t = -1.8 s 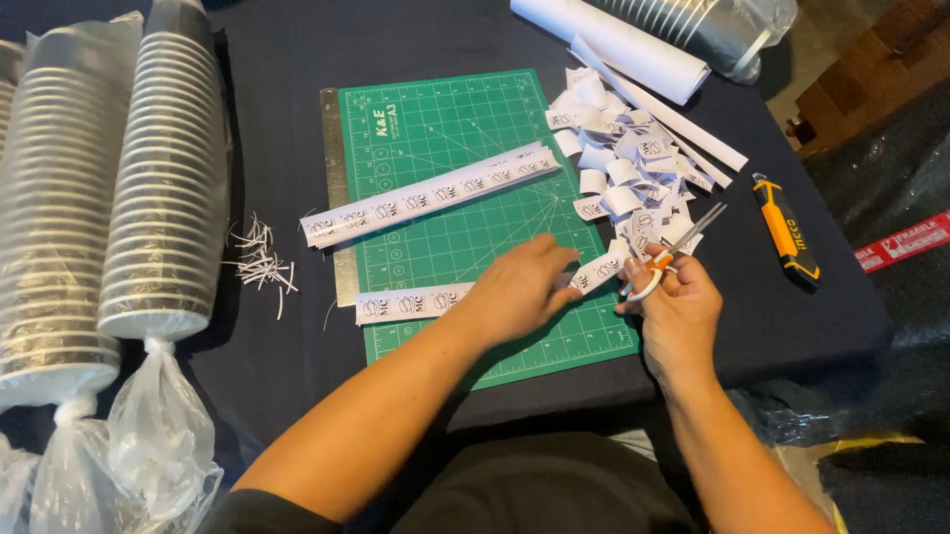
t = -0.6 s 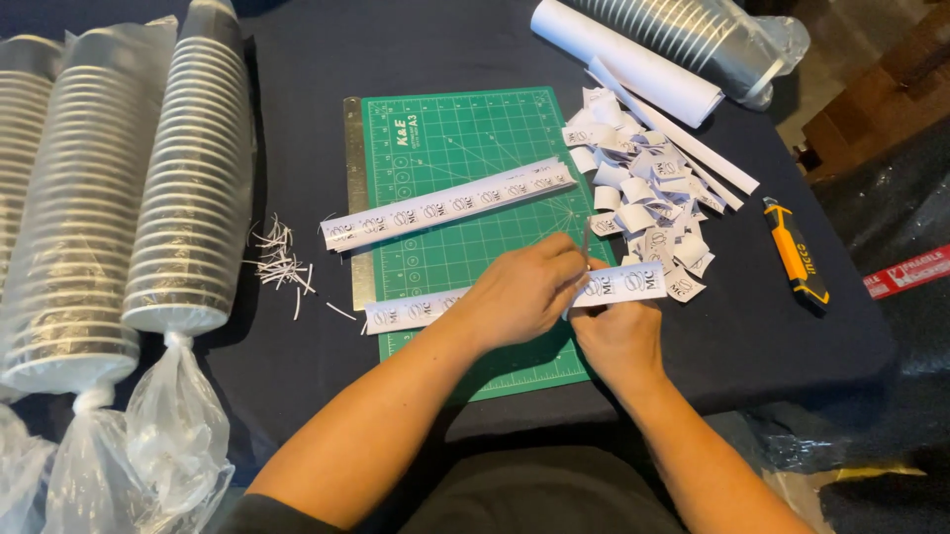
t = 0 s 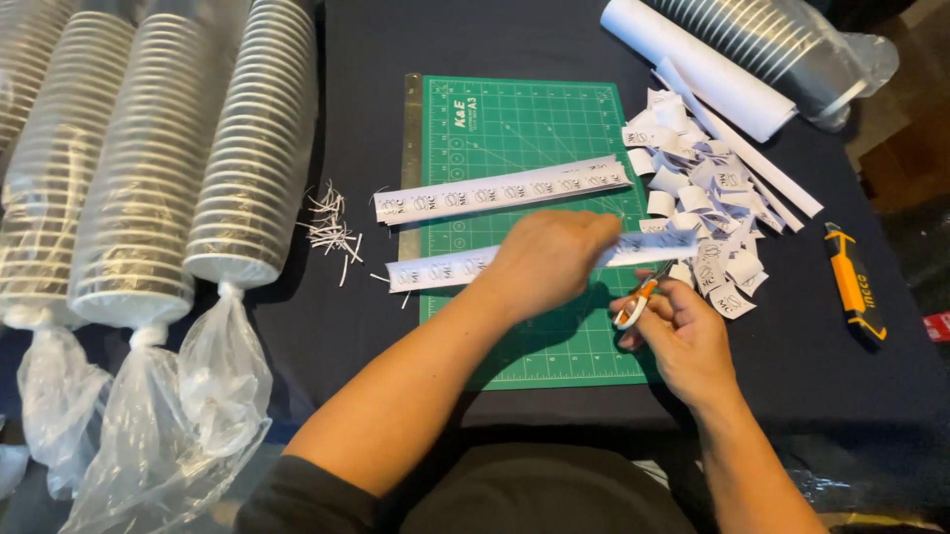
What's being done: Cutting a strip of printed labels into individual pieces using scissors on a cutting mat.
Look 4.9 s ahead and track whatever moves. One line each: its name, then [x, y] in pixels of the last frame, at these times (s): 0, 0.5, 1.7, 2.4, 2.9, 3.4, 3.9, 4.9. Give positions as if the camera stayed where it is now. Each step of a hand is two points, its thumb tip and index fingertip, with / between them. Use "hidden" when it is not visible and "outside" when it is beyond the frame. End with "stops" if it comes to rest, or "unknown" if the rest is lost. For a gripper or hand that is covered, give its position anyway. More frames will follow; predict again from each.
orange and white scissors: [647, 291] [631, 313] [623, 310] [626, 311] [622, 310] [621, 312] [619, 312] [703, 268]
single strip of printed labels: [542, 258] [511, 245] [534, 252] [536, 252] stops
left hand: [594, 242]/[604, 246] [600, 234]/[577, 242] [609, 243]/[585, 254] [609, 242]/[585, 257] [606, 240]/[585, 258] [608, 236]/[584, 259] [603, 237]/[583, 257] [601, 247]/[590, 255]
right hand: [628, 306]/[632, 283] [611, 345]/[609, 306] [605, 338]/[604, 302] [604, 337]/[603, 303] [604, 337]/[604, 302] [601, 337]/[605, 301] [602, 337]/[606, 303] [660, 276]/[677, 256]

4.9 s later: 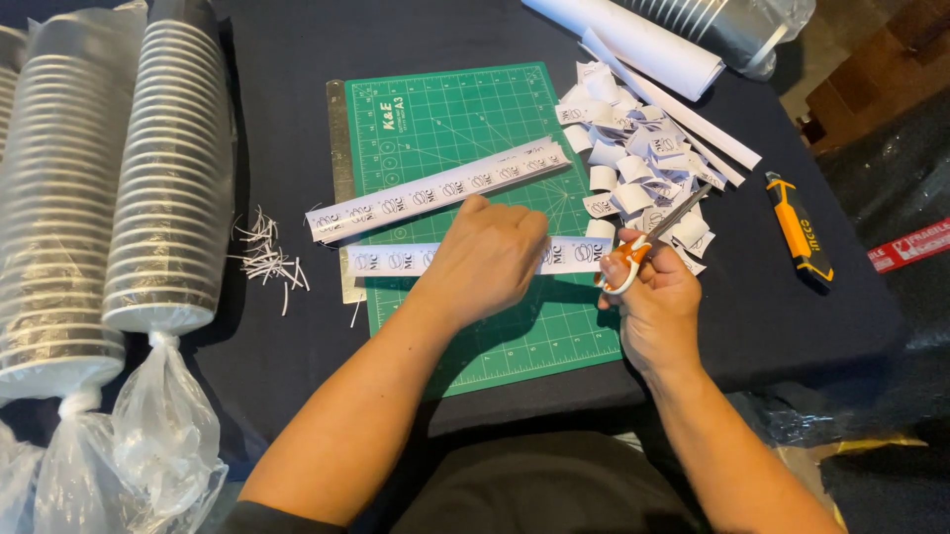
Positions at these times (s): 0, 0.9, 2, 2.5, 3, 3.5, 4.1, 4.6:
orange and white scissors: [646, 243] [576, 303] [575, 305] [573, 306] [603, 283] [650, 248] [577, 301] [575, 300]
single strip of printed labels: [482, 258] [491, 255] [492, 255] [492, 255] [473, 259] [507, 255] stops
right hand: [605, 258]/[620, 234] [557, 332]/[556, 300] [556, 334]/[556, 299] [556, 333]/[558, 303] [578, 308]/[579, 281] [617, 259]/[627, 240] [557, 327]/[553, 299] [555, 327]/[554, 297]

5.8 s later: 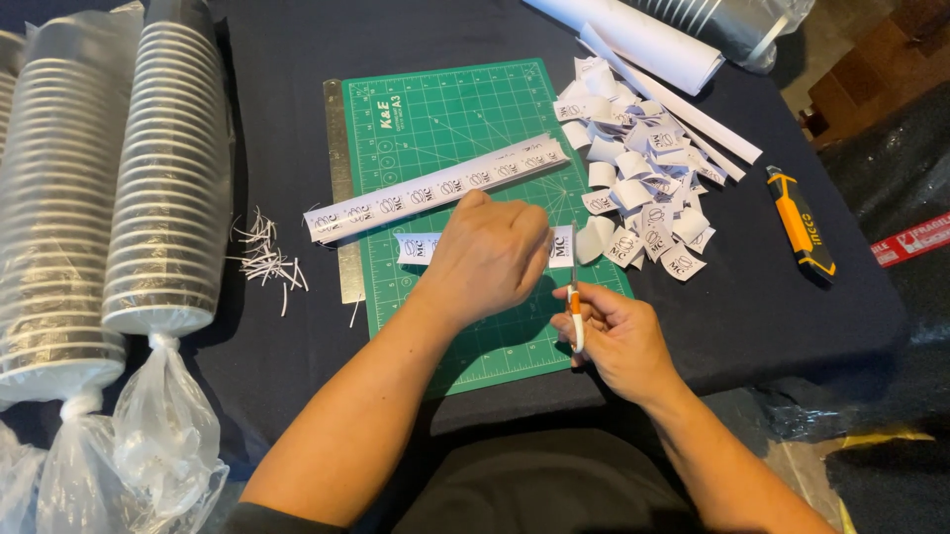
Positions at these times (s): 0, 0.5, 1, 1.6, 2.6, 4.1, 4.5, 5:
orange and white scissors: [574, 300] [650, 244] [583, 300] [575, 299] [575, 299] [574, 299] [626, 259] [614, 281]
single strip of printed labels: [485, 248] [519, 251] [516, 245] [519, 249] [519, 248] [497, 249] [515, 261] [541, 239]
left hand: [546, 233]/[528, 247] [550, 243]/[535, 246] [545, 231]/[529, 246] [550, 237]/[534, 250] [547, 235]/[532, 249] [547, 233]/[533, 249] [566, 254]/[548, 260] [539, 231]/[524, 238]
right hand: [556, 321]/[558, 295] [611, 259]/[626, 235] [555, 329]/[557, 294] [553, 327]/[551, 295] [554, 326]/[555, 295] [553, 324]/[556, 300] [585, 274]/[600, 248] [594, 304]/[592, 290]

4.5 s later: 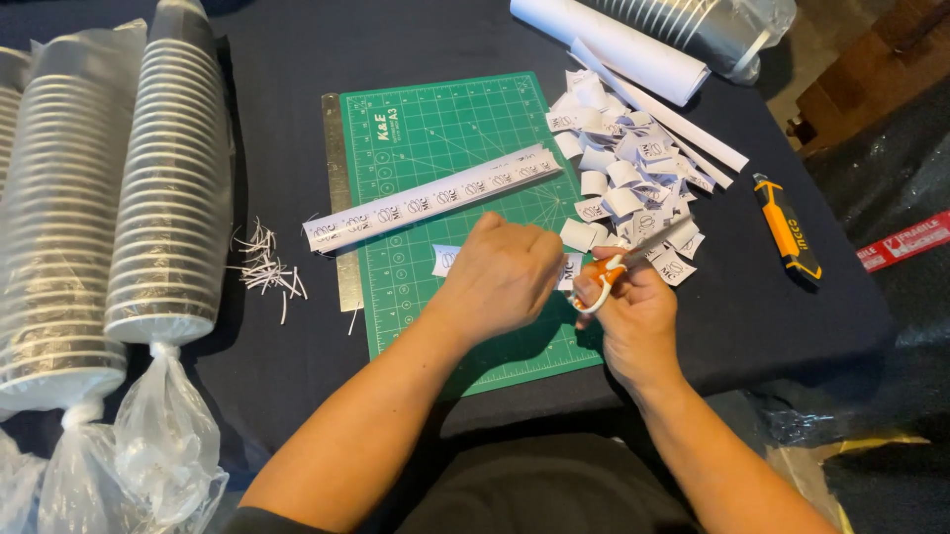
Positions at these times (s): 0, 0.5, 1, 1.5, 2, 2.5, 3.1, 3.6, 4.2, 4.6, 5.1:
orange and white scissors: [619, 264] [607, 286] [573, 300] [571, 302] [572, 302] [571, 304] [570, 304] [569, 305] [601, 279] [635, 244] [574, 304]
single strip of printed labels: [511, 267] [536, 245] [541, 254] [541, 255] [542, 254] [542, 255] [542, 254] [541, 253] [537, 258] [550, 252] [550, 247]
left hand: [560, 259]/[543, 266] [534, 238]/[519, 244] [538, 239]/[525, 252] [539, 240]/[527, 251] [542, 240]/[528, 252] [542, 239]/[529, 254] [541, 239]/[528, 255] [540, 239]/[527, 256] [544, 242]/[529, 257] [539, 241]/[526, 248] [536, 237]/[522, 247]
right hand: [579, 279]/[594, 254] [588, 308]/[586, 295] [554, 329]/[551, 301] [553, 328]/[551, 301] [553, 328]/[552, 301] [553, 328]/[550, 304] [552, 330]/[553, 306] [551, 327]/[553, 307] [573, 298]/[575, 278] [599, 256]/[612, 234] [556, 328]/[552, 304]

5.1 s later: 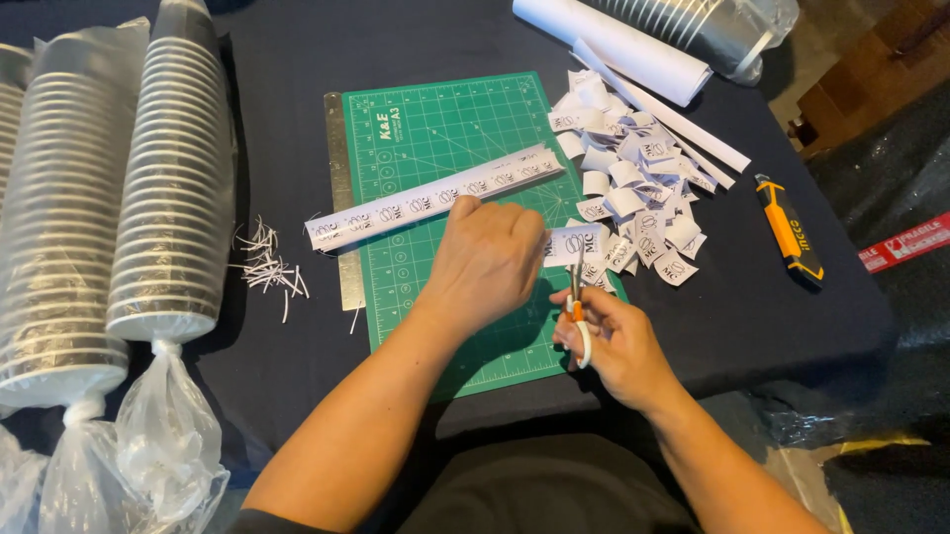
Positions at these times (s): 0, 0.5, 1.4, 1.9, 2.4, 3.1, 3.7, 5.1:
orange and white scissors: [577, 304] [571, 302] [569, 302] [570, 300] [631, 249] [565, 289] stops
left hand: [540, 236]/[526, 246] [547, 243]/[532, 250] [550, 241]/[535, 251] [548, 242]/[535, 251] [551, 256]/[551, 236] [551, 234]/[551, 226] stops
right hand: [559, 328]/[555, 303] [552, 325]/[550, 301] [550, 325]/[551, 304] [552, 325]/[554, 305] [597, 260]/[611, 238] [546, 312]/[542, 291] [549, 310]/[544, 287] [545, 313]/[549, 293]

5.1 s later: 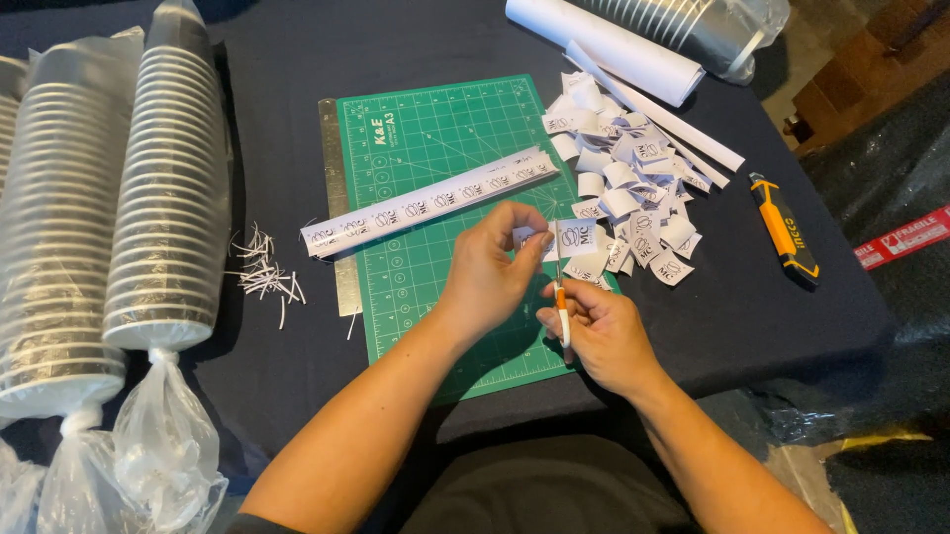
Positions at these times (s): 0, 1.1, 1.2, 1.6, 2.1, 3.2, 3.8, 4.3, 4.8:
orange and white scissors: [560, 292] [589, 231] [584, 228] [564, 272] [557, 275] [556, 277] [557, 280] [575, 284] [691, 276]
single strip of printed labels: [555, 239] [555, 253] [555, 252] [529, 218] [535, 223] [535, 224] [533, 225] [517, 214] [542, 224]
left hand: [543, 238]/[541, 229] [557, 271]/[554, 263] [557, 264]/[552, 267] [525, 212]/[519, 223] [530, 216]/[521, 225] [530, 217]/[521, 226] [531, 218]/[521, 227] [512, 209]/[503, 218] [538, 225]/[529, 238]
right hand: [542, 314]/[546, 295] [559, 257]/[570, 216] [559, 253]/[567, 212] [543, 291]/[536, 271] [537, 296]/[533, 270] [534, 297]/[539, 278] [534, 299]/[538, 283] [553, 301]/[551, 282] [663, 286]/[666, 270]

